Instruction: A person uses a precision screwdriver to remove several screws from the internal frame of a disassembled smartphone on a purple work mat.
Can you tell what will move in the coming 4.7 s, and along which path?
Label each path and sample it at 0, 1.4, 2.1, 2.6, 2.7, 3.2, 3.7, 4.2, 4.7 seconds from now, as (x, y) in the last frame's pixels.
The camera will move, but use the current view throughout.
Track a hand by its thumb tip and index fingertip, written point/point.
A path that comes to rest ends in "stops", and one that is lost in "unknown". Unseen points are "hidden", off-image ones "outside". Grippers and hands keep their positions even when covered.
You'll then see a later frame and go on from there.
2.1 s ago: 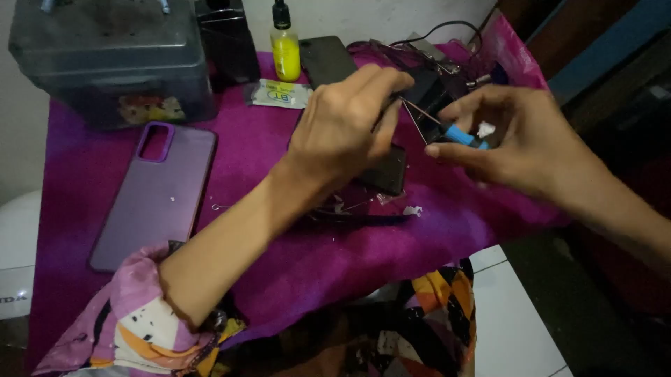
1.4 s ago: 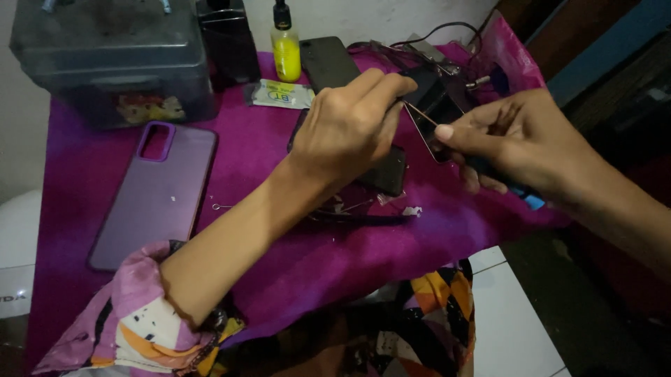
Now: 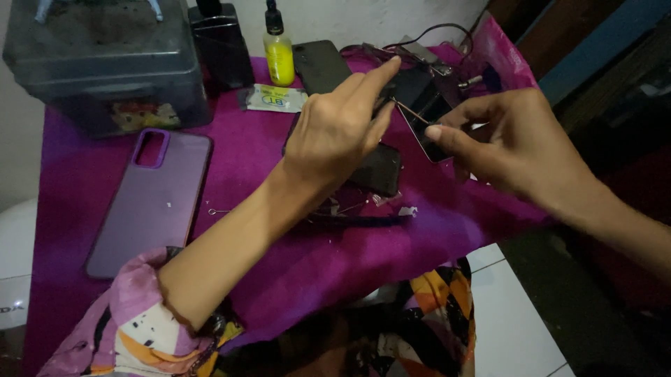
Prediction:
opened smartphone with exposed battery: (338, 152) (352, 145) (380, 163) (370, 153) (361, 155) (326, 180) (297, 189) (292, 193) (291, 193)
blue precision screwdriver: (461, 145) (426, 124) (440, 134) (429, 129) (430, 121) (461, 39) (426, 88) (421, 99) (419, 101)
left hand: (392, 97)/(393, 58) (397, 83)/(382, 46) (412, 104)/(399, 82) (394, 98)/(377, 107) (384, 98)/(367, 109) (366, 136)/(343, 144) (337, 154)/(319, 159) stops
right hand: (425, 139)/(431, 145) (398, 123)/(399, 118) (407, 127)/(411, 133) (420, 110)/(409, 99) (443, 99)/(438, 64) (418, 44)/(410, 28) (382, 112)/(381, 110) (380, 125)/(380, 118) (377, 128)/(377, 120)

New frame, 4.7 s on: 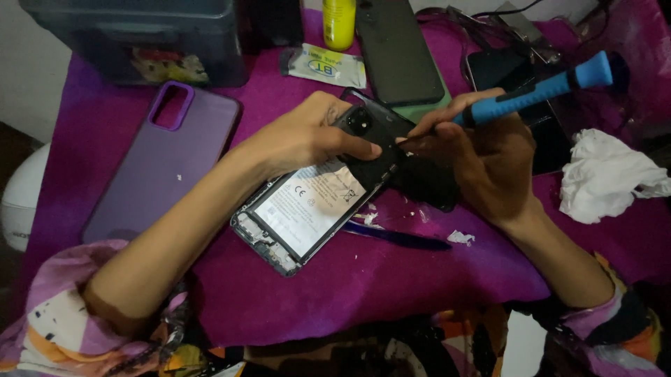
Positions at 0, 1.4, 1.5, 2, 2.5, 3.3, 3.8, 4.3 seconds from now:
blue precision screwdriver: (516, 101) (493, 126) (490, 107) (495, 109) (499, 92) (502, 97) (495, 85) (487, 78)
right hand: (444, 128)/(446, 116) (436, 147)/(426, 112) (429, 139)/(436, 113) (413, 135)/(428, 105) (440, 127)/(467, 93) (430, 125)/(465, 54) (441, 116)/(476, 41) (454, 111)/(478, 38)

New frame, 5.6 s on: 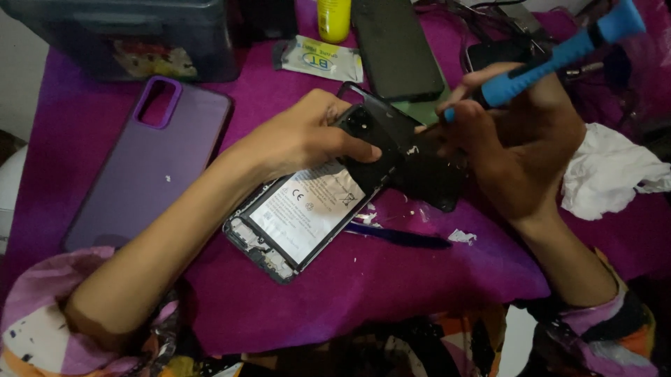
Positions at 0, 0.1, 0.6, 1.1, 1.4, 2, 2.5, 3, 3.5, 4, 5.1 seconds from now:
opened smartphone with exposed battery: (311, 193) (312, 192) (311, 192) (310, 193) (310, 193) (309, 191) (308, 192) (307, 192) (308, 193) (311, 197) (299, 203)
blue precision screwdriver: (537, 71) (549, 84) (549, 105) (543, 119) (540, 129) (556, 163) (555, 169) (556, 172) (551, 175) (574, 137) (510, 104)
left hand: (378, 156)/(358, 163) (377, 155)/(361, 165) (379, 155)/(378, 160) (379, 154)/(375, 161) (379, 154)/(373, 160) (378, 150)/(372, 155) (376, 150)/(362, 152) (375, 150)/(360, 149) (375, 149)/(361, 149) (379, 162)/(386, 156) (358, 183)/(356, 151)
right hand: (462, 97)/(470, 82) (466, 106)/(482, 94) (464, 122)/(480, 110) (457, 130)/(484, 117) (451, 136)/(467, 125) (462, 163)/(488, 143) (461, 149)/(482, 146) (461, 157)/(479, 152) (454, 160)/(479, 151) (494, 123)/(525, 118) (453, 121)/(455, 117)

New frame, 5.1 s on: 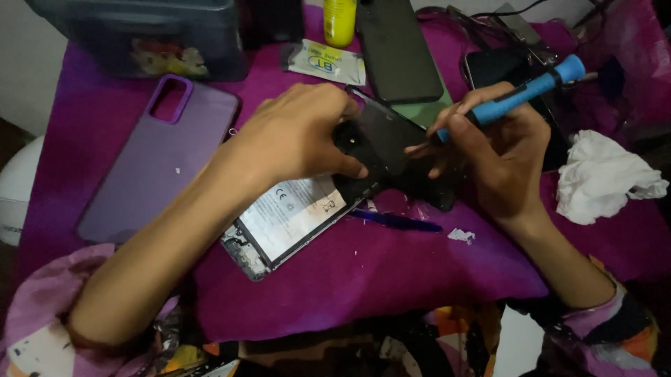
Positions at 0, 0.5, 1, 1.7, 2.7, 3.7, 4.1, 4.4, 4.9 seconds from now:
blue precision screwdriver: (505, 105) (510, 103) (512, 101) (565, 117) (575, 152) (562, 159) (573, 139) (565, 135) (562, 127)
left hand: (361, 179)/(359, 148) (364, 177)/(357, 139) (366, 161)/(359, 110) (426, 144)/(424, 147) (410, 152)/(408, 143) (407, 154)/(406, 145) (411, 170)/(411, 142) (365, 172)/(325, 146) (360, 188)/(311, 164)
right hand: (452, 120)/(454, 117) (455, 117)/(460, 115) (458, 115)/(461, 110) (512, 110)/(533, 108) (527, 150)/(535, 131) (497, 153)/(519, 137) (519, 142)/(531, 125) (502, 138)/(517, 121) (499, 130)/(505, 120)

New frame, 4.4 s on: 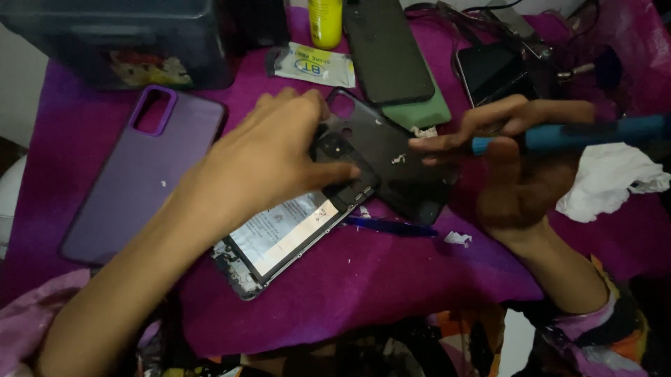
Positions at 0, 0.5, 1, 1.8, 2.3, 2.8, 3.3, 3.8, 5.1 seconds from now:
opened smartphone with exposed battery: (296, 214) (295, 215) (297, 211) (298, 193) (299, 192) (298, 193) (298, 195) (302, 195) (305, 205)
blue precision screwdriver: (561, 136) (557, 127) (564, 120) (555, 151) (549, 166) (540, 179) (529, 193) (514, 95) (511, 97)
left hand: (357, 177)/(315, 152) (354, 194)/(302, 171) (356, 195)/(303, 175) (368, 182)/(354, 158) (375, 184)/(365, 159) (371, 185)/(363, 158) (373, 187)/(368, 160) (369, 164)/(360, 147) (378, 171)/(371, 148)
right hand: (495, 141)/(511, 121) (491, 132)/(497, 121) (504, 123)/(484, 119) (502, 152)/(511, 136) (500, 172)/(497, 154) (488, 182)/(487, 166) (448, 197)/(411, 167) (432, 126)/(455, 88) (479, 106)/(455, 101)

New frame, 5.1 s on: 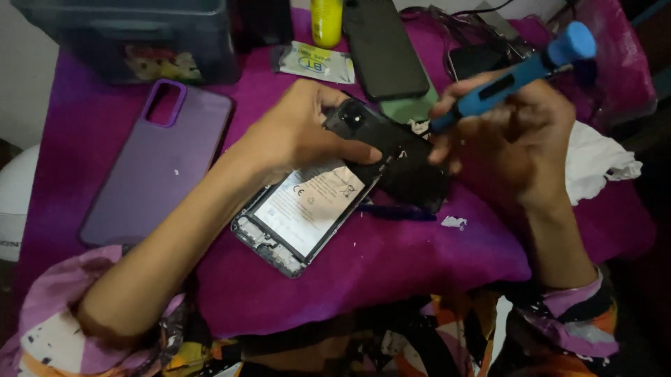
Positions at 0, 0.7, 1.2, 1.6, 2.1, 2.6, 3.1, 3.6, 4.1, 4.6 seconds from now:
blue precision screwdriver: (500, 88) (506, 110) (533, 98) (527, 88) (530, 91) (530, 97) (542, 124) (546, 121) (543, 88) (540, 120)
left hand: (380, 159)/(372, 138) (380, 161)/(375, 143) (388, 164)/(386, 144) (386, 164)/(382, 146) (390, 162)/(379, 146) (390, 170)/(388, 153) (394, 164)/(387, 141) (394, 166)/(389, 145) (391, 159)/(394, 134) (389, 161)/(386, 140)
right hand: (472, 97)/(450, 93) (520, 102)/(467, 63) (486, 114)/(472, 87) (492, 122)/(486, 61) (470, 121)/(473, 94) (435, 137)/(457, 107) (540, 100)/(479, 123) (446, 133)/(473, 130) (472, 119)/(480, 87) (448, 143)/(492, 112)

